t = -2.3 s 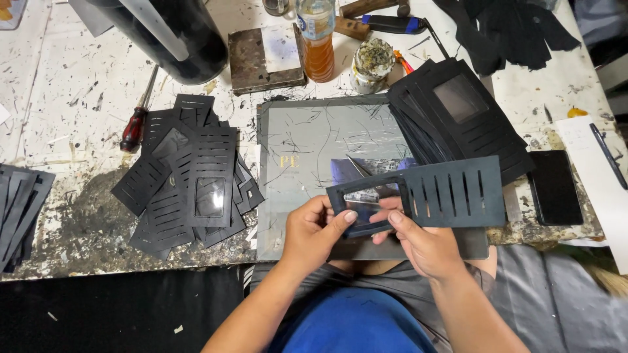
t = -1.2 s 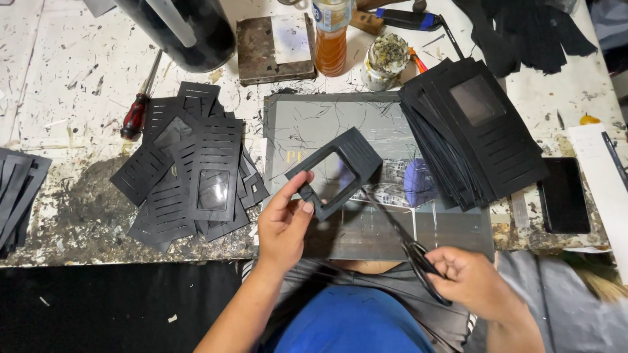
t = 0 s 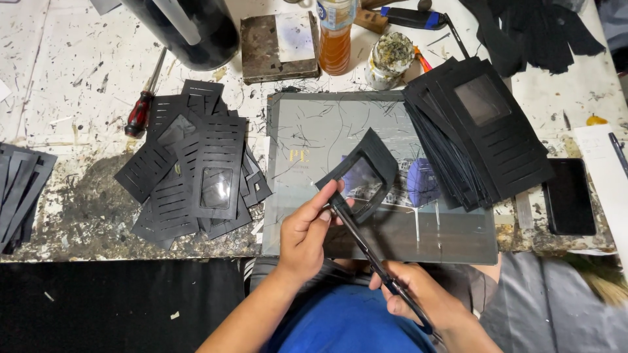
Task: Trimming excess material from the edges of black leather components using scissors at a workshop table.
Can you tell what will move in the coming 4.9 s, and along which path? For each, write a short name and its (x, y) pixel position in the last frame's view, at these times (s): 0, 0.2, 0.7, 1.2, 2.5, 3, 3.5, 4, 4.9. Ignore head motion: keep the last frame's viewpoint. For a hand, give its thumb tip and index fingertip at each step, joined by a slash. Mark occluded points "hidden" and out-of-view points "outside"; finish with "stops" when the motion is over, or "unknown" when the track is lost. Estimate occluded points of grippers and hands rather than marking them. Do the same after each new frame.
large black scissors: (383, 273) (382, 271) (383, 267) (394, 250) (427, 214) (442, 214) (442, 214) (442, 214) (410, 199)
black leather panel with slots and window: (359, 176) (359, 175) (360, 176) (353, 178) (340, 198) (396, 219) (503, 127) (486, 130) (486, 130)
black leather panel with slots and window: (219, 167) (219, 167) (219, 167) (219, 167) (219, 167) (219, 167) (219, 167) (219, 167) (207, 160)
left hand: (327, 213)/(333, 185) (327, 215)/(333, 185) (324, 216)/(332, 184) (338, 218)/(324, 177) (310, 197)/(293, 169) (396, 281)/(406, 272) (364, 240)/(366, 220) (358, 240)/(353, 213) (231, 182)/(180, 164)
right hand: (391, 305)/(375, 290) (386, 301)/(375, 288) (377, 296)/(378, 282) (378, 289)/(407, 258) (424, 236)/(441, 225) (433, 250)/(407, 218) (547, 140)/(559, 116) (459, 170)/(501, 124) (408, 228)/(421, 212)

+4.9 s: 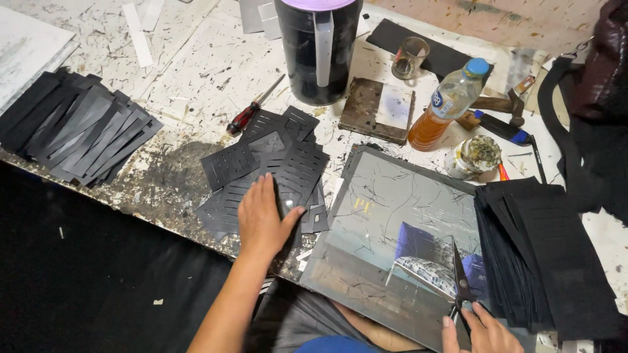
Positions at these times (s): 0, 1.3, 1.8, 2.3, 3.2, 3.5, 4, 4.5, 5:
large black scissors: (462, 292) (532, 325) stops
black leather panel with slots and window: (297, 181) (416, 320) (416, 322) (378, 339) (402, 348) (406, 350) outside stops
left hand: (305, 207)/(270, 175) (396, 293)/(405, 276) (392, 274)/(399, 269) (397, 275)/(408, 269) (411, 289)/(418, 289) (413, 289)/(415, 289) (414, 297)/(413, 292) stops
right hand: (448, 319)/(465, 308) (436, 329)/(433, 326) (436, 340)/(432, 338) (433, 323)/(440, 302) (431, 309)/(438, 306) (430, 310)/(440, 311) (423, 313)/(444, 319) (424, 315)/(446, 322) (431, 313)/(451, 317)

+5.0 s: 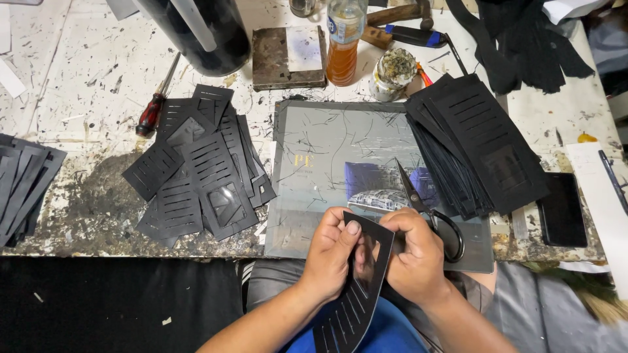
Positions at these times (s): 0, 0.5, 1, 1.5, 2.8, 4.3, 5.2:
black leather panel with slots and window: (356, 284) (356, 285) (328, 280) (341, 278) (342, 278) (337, 272) (336, 270)
left hand: (357, 224)/(356, 222) (353, 221)/(353, 220) (336, 211)/(346, 206) (347, 216)/(355, 214) (345, 217)/(354, 215) (356, 212)/(366, 212) (354, 210)/(363, 213)
right hand: (371, 235)/(386, 231) (369, 236)/(386, 223) (389, 217)/(390, 206) (370, 227)/(367, 214) (371, 245)/(372, 252) (372, 231)/(377, 235) (367, 220)/(373, 228)

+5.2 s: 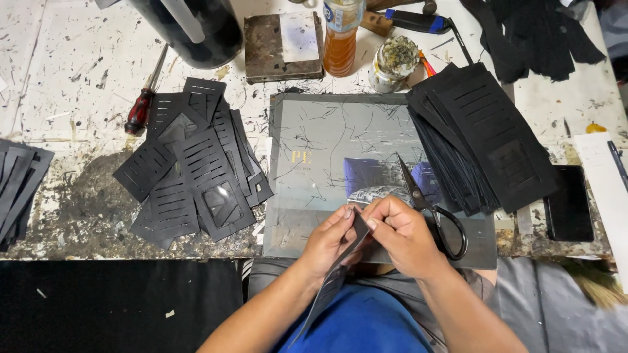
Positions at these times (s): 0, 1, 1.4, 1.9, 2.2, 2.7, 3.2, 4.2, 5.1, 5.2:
large black scissors: (425, 207) (425, 207) (425, 207) (418, 215) (416, 215) (424, 263) (390, 285) (390, 275) (430, 241) (430, 240)
black leather panel with slots and window: (334, 275) (347, 292) (355, 298) (311, 206) (320, 209) (337, 223) (351, 242) (350, 241) (378, 262) (377, 263)
left hand: (352, 211)/(361, 214) (349, 224)/(356, 226) (351, 226)/(353, 222) (265, 193)/(262, 164) (288, 199)/(282, 170) (313, 211)/(310, 179) (343, 226)/(333, 194) (343, 223)/(337, 209) (350, 233)/(352, 216) (328, 223)/(335, 191)
right hand: (365, 224)/(372, 232) (368, 250)/(361, 250) (378, 233)/(381, 242) (424, 243)/(444, 227) (420, 248)/(433, 234) (406, 293)/(402, 281) (418, 320)/(378, 297) (425, 301)/(374, 304) (388, 264)/(390, 259) (388, 266)/(391, 263)

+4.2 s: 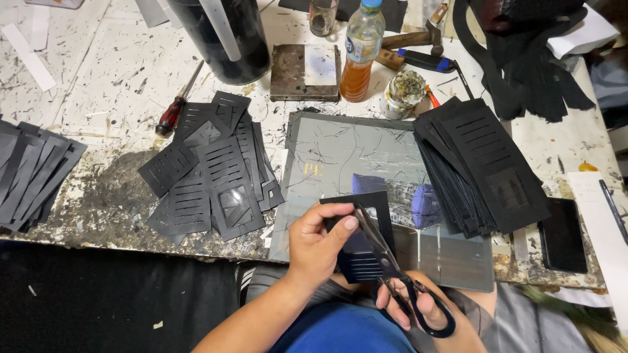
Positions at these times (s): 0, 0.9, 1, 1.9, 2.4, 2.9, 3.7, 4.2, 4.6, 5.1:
large black scissors: (394, 273) (433, 246) (433, 245) (432, 246) (399, 254) (439, 235) (396, 277) (393, 273) (394, 267) (391, 265)
black leather panel with slots and window: (359, 238) (383, 262) (381, 265) (382, 281) (370, 251) (371, 259) (338, 232) (340, 238) (340, 244) (341, 245)
left hand: (354, 221)/(348, 208) (359, 230)/(362, 217) (340, 218)/(348, 193) (375, 234)/(384, 236) (393, 262)/(382, 206) (371, 235)/(381, 221) (340, 203)/(337, 203) (350, 215)/(347, 211) (352, 221)/(347, 219) (352, 224)/(345, 226)
right hand: (427, 297)/(377, 304) (392, 268)/(394, 264) (392, 268)/(395, 267) (394, 278)/(398, 279) (367, 285)/(376, 249) (390, 262)/(404, 249) (382, 315)/(401, 281) (376, 308)/(403, 282) (377, 301)/(406, 270) (376, 300)/(405, 275)

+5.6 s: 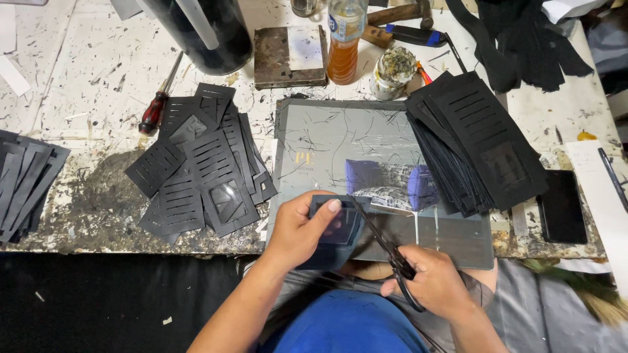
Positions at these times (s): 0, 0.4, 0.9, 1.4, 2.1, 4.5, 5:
large black scissors: (394, 256) (385, 266) (383, 264) (383, 264) (383, 266) (422, 208) (420, 210)
black leather panel with slots and window: (335, 233) (348, 227) (352, 233) (352, 233) (353, 233) (250, 151) (250, 151)
left hand: (337, 205)/(340, 207) (324, 192)/(345, 194) (332, 200)/(356, 199) (329, 200)/(352, 194) (330, 199)/(352, 194) (300, 165)/(288, 162) unknown
right hand: (378, 291)/(400, 271) (400, 304)/(371, 279) (397, 300)/(371, 278) (396, 301)/(372, 280) (397, 302)/(373, 284) (427, 225)/(439, 219) (425, 227)/(437, 221)

